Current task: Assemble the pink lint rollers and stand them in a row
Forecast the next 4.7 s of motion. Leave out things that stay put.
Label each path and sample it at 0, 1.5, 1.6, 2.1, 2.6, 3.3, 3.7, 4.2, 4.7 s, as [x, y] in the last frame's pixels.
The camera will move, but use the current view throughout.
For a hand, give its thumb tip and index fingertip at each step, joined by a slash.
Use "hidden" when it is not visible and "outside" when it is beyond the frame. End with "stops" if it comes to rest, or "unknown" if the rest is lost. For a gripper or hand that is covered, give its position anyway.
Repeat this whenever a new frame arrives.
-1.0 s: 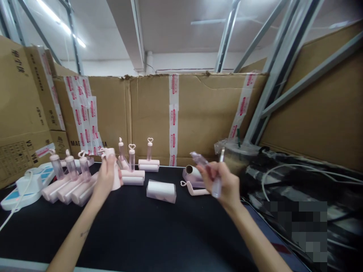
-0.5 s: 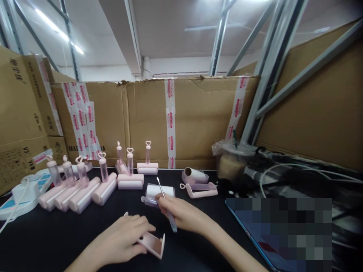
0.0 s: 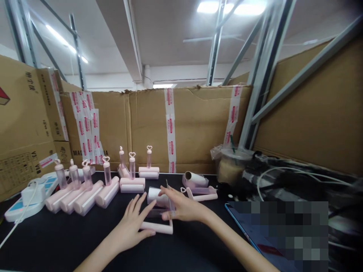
pink lint roller with heart handle: [149, 171] [149, 171] [151, 168] [159, 193] [162, 206] [175, 188] [166, 185] [150, 196] [157, 200]
pink roller frame: [155, 227] [168, 191] [168, 191] hidden hidden hidden hidden hidden hidden
small clear-handled screwdriver: [170, 201] hidden [159, 156] [185, 189] [187, 202] [201, 201] [190, 205] [198, 195] [190, 200]
clear plastic roller cover: hidden hidden hidden [153, 185] [152, 211] [158, 207] [154, 205] [157, 210] [155, 213]
left hand: [151, 231]/[154, 203] [176, 202]/[164, 179] [176, 202]/[163, 180] [138, 177]/[153, 181] [158, 202]/[156, 190] [156, 201]/[147, 196] [143, 188]/[146, 186] [145, 188]/[149, 189] [152, 204]/[153, 192]
right hand: [164, 220]/[159, 192] [147, 161]/[147, 158] [149, 159]/[149, 156] [164, 204]/[162, 198] [170, 193]/[168, 188] [187, 186]/[187, 181] [171, 208]/[163, 202] [194, 184]/[180, 189] [177, 189]/[177, 201]

